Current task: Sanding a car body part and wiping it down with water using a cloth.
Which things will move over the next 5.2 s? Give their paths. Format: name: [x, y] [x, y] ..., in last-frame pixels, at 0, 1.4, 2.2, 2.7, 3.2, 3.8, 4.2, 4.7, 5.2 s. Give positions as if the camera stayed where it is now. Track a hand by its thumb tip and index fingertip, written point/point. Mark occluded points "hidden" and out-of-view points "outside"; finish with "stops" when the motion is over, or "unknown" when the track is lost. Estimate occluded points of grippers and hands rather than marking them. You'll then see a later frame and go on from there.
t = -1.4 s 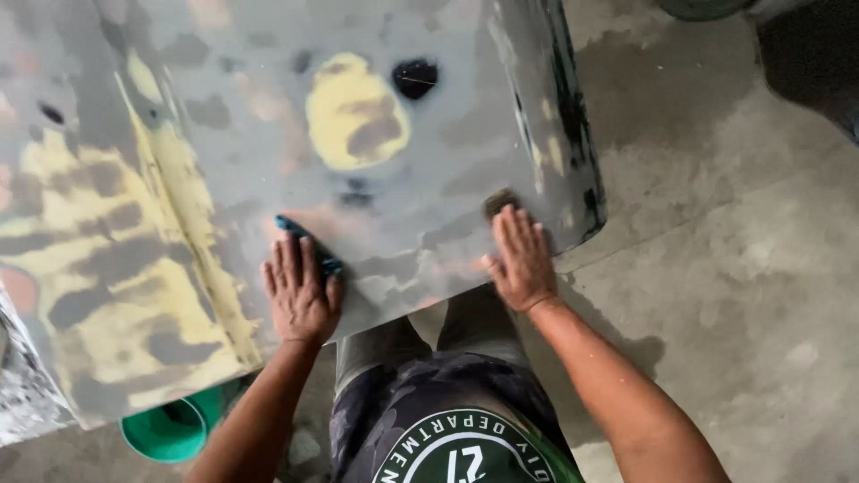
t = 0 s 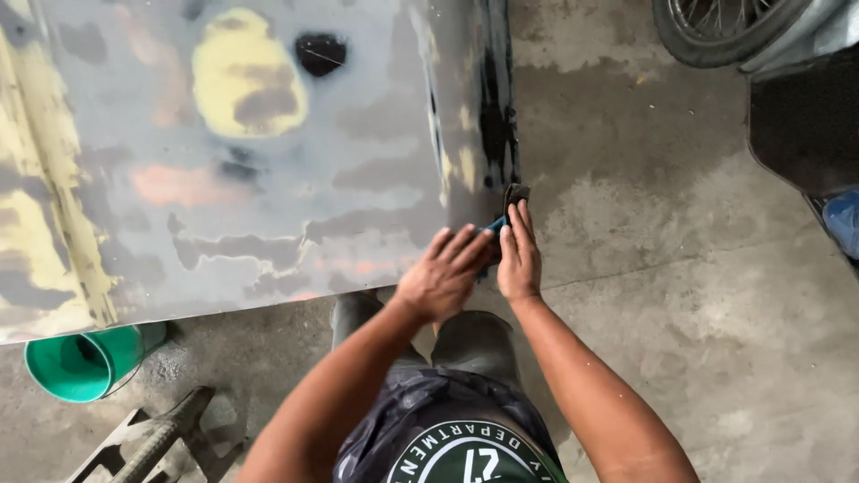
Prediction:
blue cloth: [486, 233] [449, 110] [212, 39] [211, 25] [212, 24] [216, 26] [212, 30] stops
dark sandpaper block: [517, 205] [489, 80] [492, 83] [294, 63] [305, 91] outside outside outside outside
left hand: [470, 284]/[488, 249] [433, 164]/[451, 127] [239, 81]/[215, 36] [249, 52]/[206, 13] [251, 55]/[211, 19] [252, 58]/[213, 21] [250, 61]/[213, 26] [249, 59]/[210, 23] [247, 59]/[206, 21]
right hand: [507, 229]/[511, 205] [466, 109]/[490, 92] [458, 115]/[494, 89] [315, 110]/[318, 48] [334, 127]/[321, 68] [393, 12]/outside [378, 1]/outside [381, 4]/outside [346, 48]/outside

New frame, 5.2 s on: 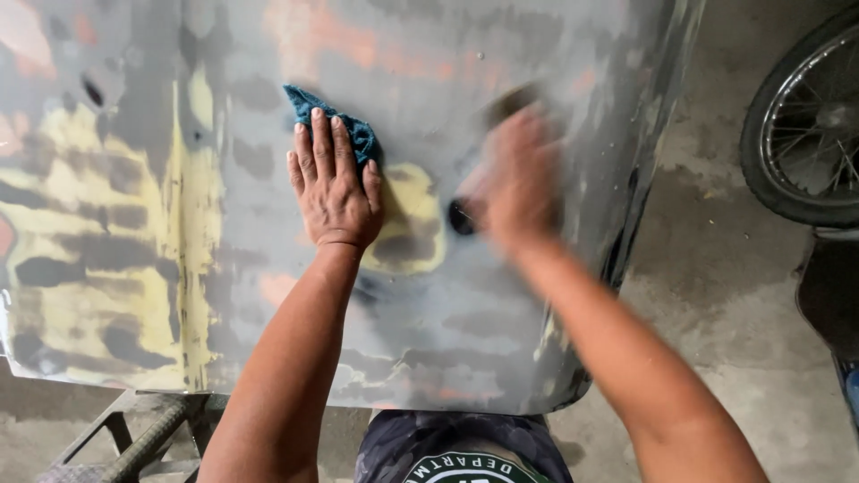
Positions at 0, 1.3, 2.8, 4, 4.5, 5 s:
blue cloth: [336, 127] [335, 133] [336, 126] [503, 128] [533, 293] [374, 150]
dark sandpaper block: [515, 111] [595, 83] [654, 93] [625, 249] [616, 244] [446, 322]
left hand: [369, 166]/[332, 118] [370, 168]/[336, 120] [371, 161]/[336, 112] [487, 192]/[503, 119] [517, 350]/[541, 310] [395, 178]/[362, 132]
right hand: [475, 171]/[500, 118] [529, 151]/[565, 96] [583, 117]/[640, 93] [596, 269]/[621, 247] [582, 262]/[615, 237] [460, 370]/[446, 330]

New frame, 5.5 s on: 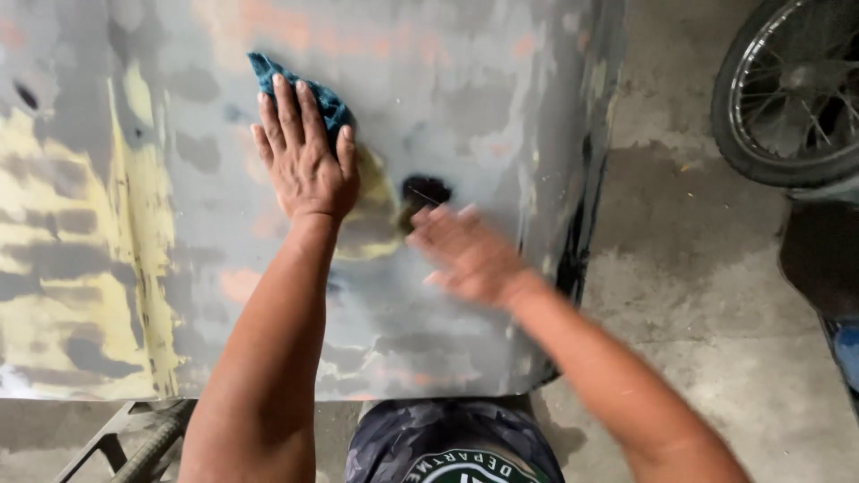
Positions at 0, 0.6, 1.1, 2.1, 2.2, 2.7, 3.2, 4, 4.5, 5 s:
blue cloth: [306, 101] [323, 103] [366, 122] [372, 111] stops
dark sandpaper block: [420, 220] [556, 63] [503, 101] [554, 42] [443, 79] [487, 43] [443, 62] [432, 83] [510, 28] [422, 94]
left hand: [347, 128]/[298, 81] [361, 137]/[324, 83] [382, 159]/[378, 111] [386, 147]/[365, 86] stops
right hand: [436, 276]/[418, 233] [491, 123]/[521, 72] [466, 175]/[496, 113] [496, 98]/[543, 44] [421, 159]/[444, 88] [453, 116]/[485, 52] [417, 146]/[439, 72] [433, 168]/[434, 105] [452, 102]/[496, 39] [431, 177]/[431, 113]

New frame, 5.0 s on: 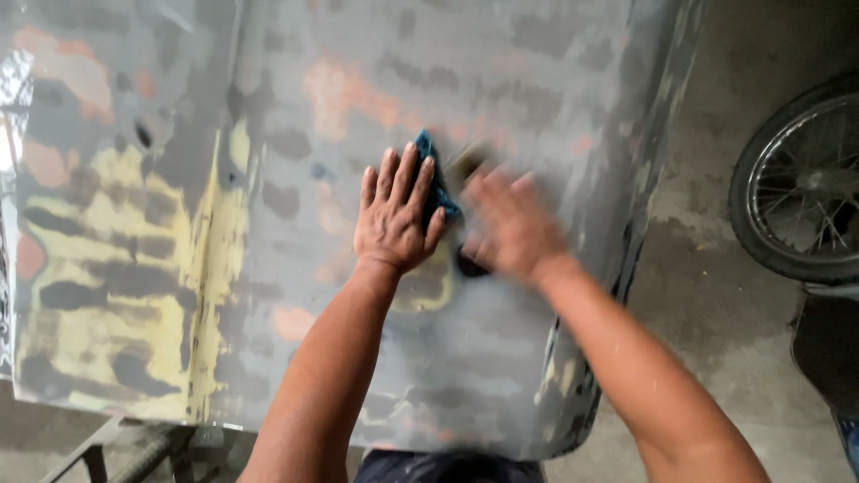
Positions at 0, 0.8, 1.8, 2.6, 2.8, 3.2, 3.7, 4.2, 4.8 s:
dark sandpaper block: [471, 172] [557, 153] [459, 257] [490, 203] [521, 186] [545, 168] [578, 148] [526, 177] [475, 287]
right hand: [471, 244]/[476, 187] [515, 215]/[524, 179] [472, 268]/[484, 227] [461, 264]/[486, 209] [499, 239]/[515, 193] [516, 220]/[537, 174] [524, 202]/[556, 153] [485, 240]/[523, 179] [481, 351]/[474, 300]

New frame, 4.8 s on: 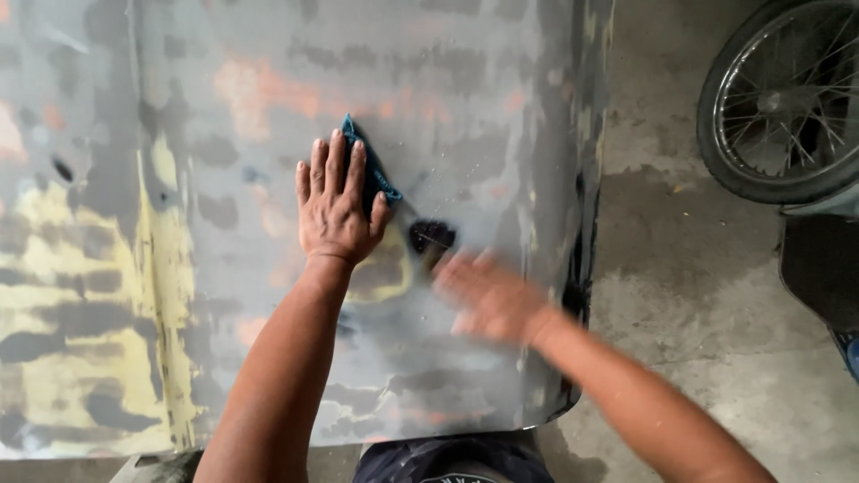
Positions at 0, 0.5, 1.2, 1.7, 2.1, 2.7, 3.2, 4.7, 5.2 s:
blue cloth: [365, 165] [372, 159] [367, 166] [368, 164] [367, 162] [523, 114] [356, 130] [457, 376] [223, 390]
dark sandpaper block: [440, 263] [467, 256] [509, 156] [410, 191] [444, 197] [580, 218] [581, 220] [525, 281] [364, 396]
left hand: [383, 195]/[359, 140] [385, 196]/[361, 139] [384, 197]/[359, 142] [381, 195]/[358, 138] [382, 193]/[359, 137] [535, 149]/[526, 93] [381, 154]/[349, 112] [456, 417]/[467, 377] [245, 405]/[206, 377]
right hand: [457, 326]/[441, 276] [474, 317]/[465, 266] [465, 227]/[496, 164] [409, 268]/[411, 199] [437, 263]/[446, 202] [536, 261]/[567, 222] [544, 261]/[568, 223] [490, 321]/[511, 282] [337, 451]/[357, 408]

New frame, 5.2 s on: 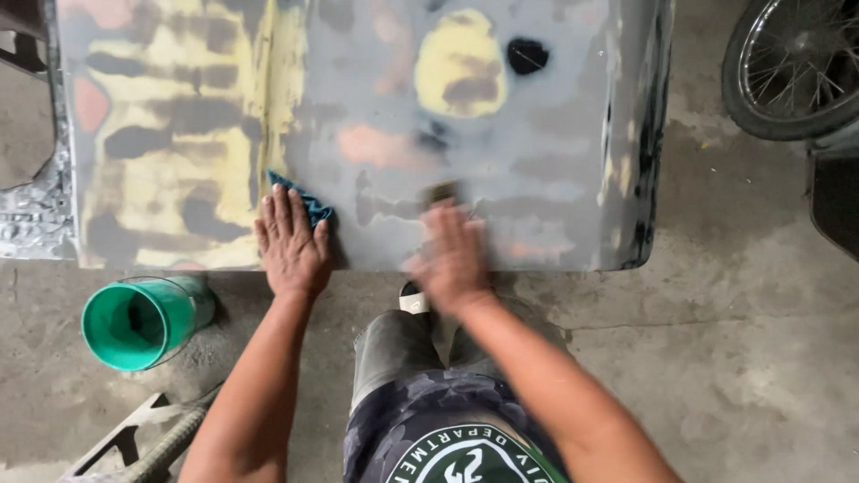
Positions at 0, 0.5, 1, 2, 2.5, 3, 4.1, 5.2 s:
blue cloth: [303, 203] [341, 213] [347, 192] [402, 84] [418, 72] [440, 52] stops
dark sandpaper block: [444, 203] [532, 197] [565, 145] [488, 149] [481, 169] [483, 184] [557, 83] [598, 15]
left hand: [322, 222]/[289, 188] [361, 232]/[334, 194] [374, 210]/[346, 171] [429, 105]/[401, 62] [449, 99]/[422, 51] [470, 74]/[448, 27] stops
right hand: [410, 267]/[437, 213] [477, 225]/[523, 190] [488, 214]/[548, 157] [484, 209]/[486, 155] [491, 224]/[488, 170] [513, 190]/[511, 140] [544, 133]/[551, 90] [546, 84]/[574, 35]

